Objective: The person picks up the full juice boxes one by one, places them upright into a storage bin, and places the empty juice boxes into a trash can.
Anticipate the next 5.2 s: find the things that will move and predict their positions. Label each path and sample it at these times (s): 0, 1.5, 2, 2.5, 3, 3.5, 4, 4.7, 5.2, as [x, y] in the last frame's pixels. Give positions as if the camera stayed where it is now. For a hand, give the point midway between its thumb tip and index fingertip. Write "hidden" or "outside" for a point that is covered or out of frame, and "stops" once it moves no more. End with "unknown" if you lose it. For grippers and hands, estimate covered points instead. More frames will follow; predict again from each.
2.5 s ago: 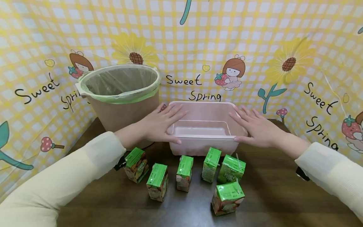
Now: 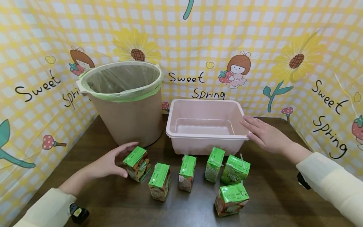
green and brown juice box: [137, 165] [138, 165] [138, 163] [139, 159] [141, 153] [149, 144] [166, 134] [193, 113] [207, 111]
left hand: [129, 156] [135, 157] [136, 155] [137, 151] [139, 145] [146, 136] [162, 124] [190, 102] [204, 102]

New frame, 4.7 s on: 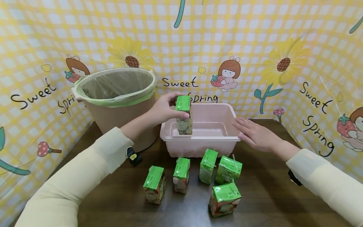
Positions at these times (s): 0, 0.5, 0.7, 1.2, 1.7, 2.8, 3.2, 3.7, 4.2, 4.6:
green and brown juice box: [184, 115] [198, 113] [202, 114] [212, 118] [217, 122] [223, 127] [222, 129] stops
left hand: [182, 105] [196, 105] [202, 106] [211, 110] [215, 114] [222, 126] [219, 130] stops

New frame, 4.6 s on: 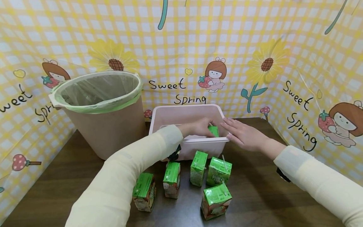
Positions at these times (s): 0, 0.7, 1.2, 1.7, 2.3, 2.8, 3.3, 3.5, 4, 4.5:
left hand: [209, 132] [209, 129] [205, 123] [200, 120] [186, 120] [172, 131] [155, 144] [148, 151] [138, 171] [138, 181]

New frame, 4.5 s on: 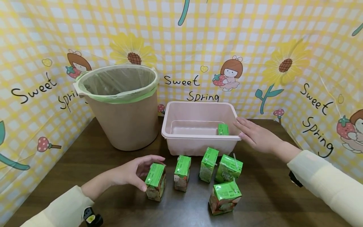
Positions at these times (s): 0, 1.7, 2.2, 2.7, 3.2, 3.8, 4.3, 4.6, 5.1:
green and brown juice box: [156, 182] [155, 182] [153, 173] [153, 156] [163, 138] [183, 115] [197, 113] [201, 114] [205, 120]
left hand: [151, 171] [152, 175] [150, 166] [150, 148] [159, 130] [179, 107] [194, 105] [198, 107] [203, 114]

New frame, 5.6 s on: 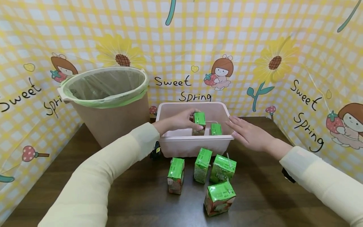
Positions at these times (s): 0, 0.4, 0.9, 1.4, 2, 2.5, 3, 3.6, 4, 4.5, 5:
left hand: [197, 121] [198, 127] [197, 129] [195, 132] [193, 130] [192, 129] [189, 127] [178, 115] [172, 115] [166, 129] [164, 149]

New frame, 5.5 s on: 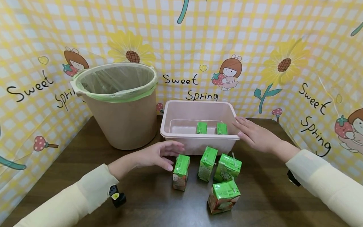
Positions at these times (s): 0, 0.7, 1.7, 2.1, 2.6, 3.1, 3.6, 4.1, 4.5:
green and red juice box: [181, 173] [181, 173] [181, 173] [181, 173] [181, 170] [182, 154] [181, 136] [181, 121] [182, 115]
left hand: [173, 155] [176, 163] [178, 165] [178, 166] [178, 163] [179, 147] [177, 129] [176, 113] [177, 105]

